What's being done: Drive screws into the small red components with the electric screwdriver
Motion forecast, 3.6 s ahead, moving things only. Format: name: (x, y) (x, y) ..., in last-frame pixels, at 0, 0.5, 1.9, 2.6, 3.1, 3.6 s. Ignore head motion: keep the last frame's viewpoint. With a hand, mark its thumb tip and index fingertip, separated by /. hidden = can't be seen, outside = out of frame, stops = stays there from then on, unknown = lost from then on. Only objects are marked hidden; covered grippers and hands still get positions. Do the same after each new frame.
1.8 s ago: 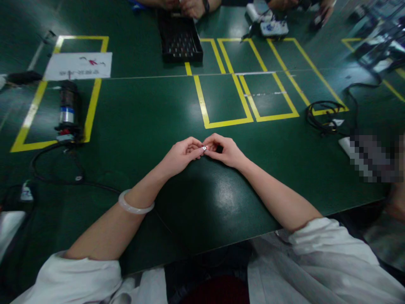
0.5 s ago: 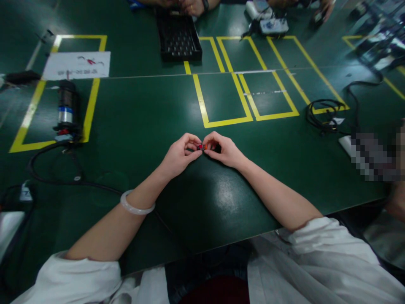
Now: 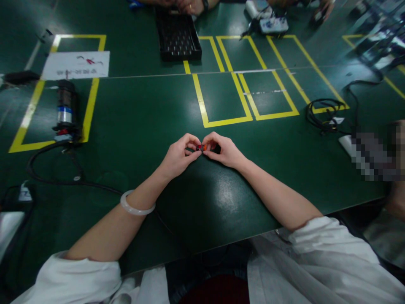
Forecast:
left hand: (203, 153)/(199, 146) (204, 152)/(200, 147) (203, 146)/(203, 147) (200, 142)/(201, 146) (202, 151)/(201, 146) (203, 151)/(202, 147)

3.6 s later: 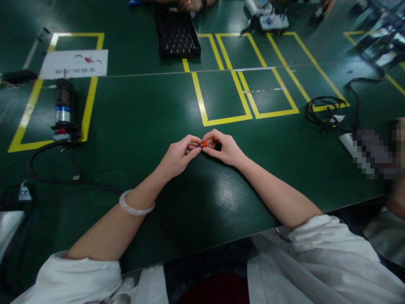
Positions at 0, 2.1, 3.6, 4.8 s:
black and blue corded electric screwdriver: (64, 110) (78, 105) (198, 122) (67, 105)
small red component: (202, 144) (201, 145) (199, 147) (79, 128)
left hand: (202, 149)/(202, 146) (114, 131)/(89, 125) (202, 153)/(192, 129) (96, 126)/(67, 114)

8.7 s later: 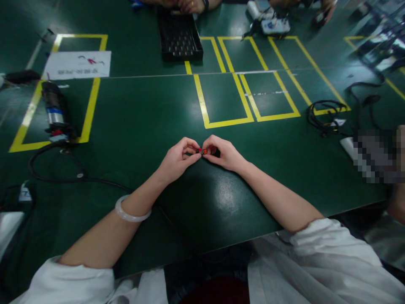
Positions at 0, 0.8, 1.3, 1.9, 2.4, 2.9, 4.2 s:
black and blue corded electric screwdriver: (55, 112) (55, 112) (50, 113) (98, 110) (179, 123) (193, 129) (194, 130)

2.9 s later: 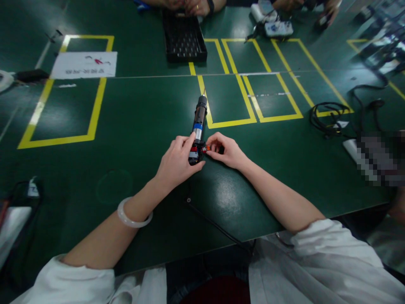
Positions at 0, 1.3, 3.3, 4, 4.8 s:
black and blue corded electric screwdriver: (198, 128) (199, 129) (61, 111) stops
small red component: (205, 149) (199, 152) (80, 114) (203, 155) (204, 153)
left hand: (200, 161)/(195, 134) (198, 155)/(193, 131) (103, 120)/(96, 113) (205, 156)/(204, 138) (202, 155)/(203, 142)

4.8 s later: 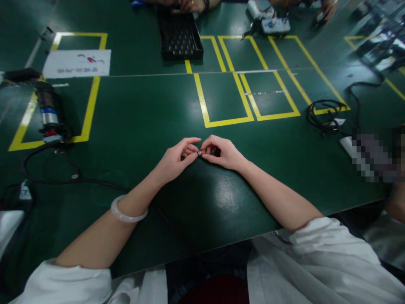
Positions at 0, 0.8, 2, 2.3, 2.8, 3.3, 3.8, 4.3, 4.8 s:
black and blue corded electric screwdriver: (49, 112) (49, 112) (49, 112) (49, 112) (46, 114) (64, 112) (150, 112) (193, 126) (193, 126)
small red component: (201, 153) (201, 150) (202, 150) (201, 150) (201, 150) (201, 151) (203, 148) (203, 145) (200, 147)
left hand: (199, 155)/(200, 142) (199, 153)/(198, 150) (135, 124)/(126, 112) (86, 133)/(42, 119) (79, 137)/(43, 128) (100, 132)/(70, 120) (167, 142)/(152, 121) (200, 159)/(193, 132) (201, 159)/(193, 132)

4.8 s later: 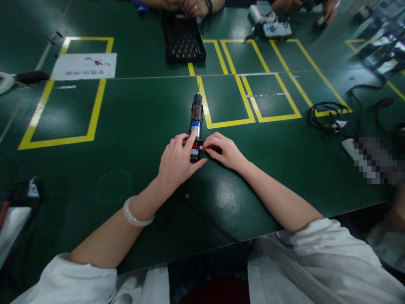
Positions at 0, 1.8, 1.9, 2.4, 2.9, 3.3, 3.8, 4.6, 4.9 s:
black and blue corded electric screwdriver: (196, 127) (70, 110) stops
small red component: (202, 148) (74, 129) (75, 129) (77, 130) (148, 141) (207, 151) (205, 149) stops
left hand: (203, 159)/(195, 133) (92, 129)/(69, 119) (91, 129)/(67, 119) (94, 136)/(77, 130) unknown

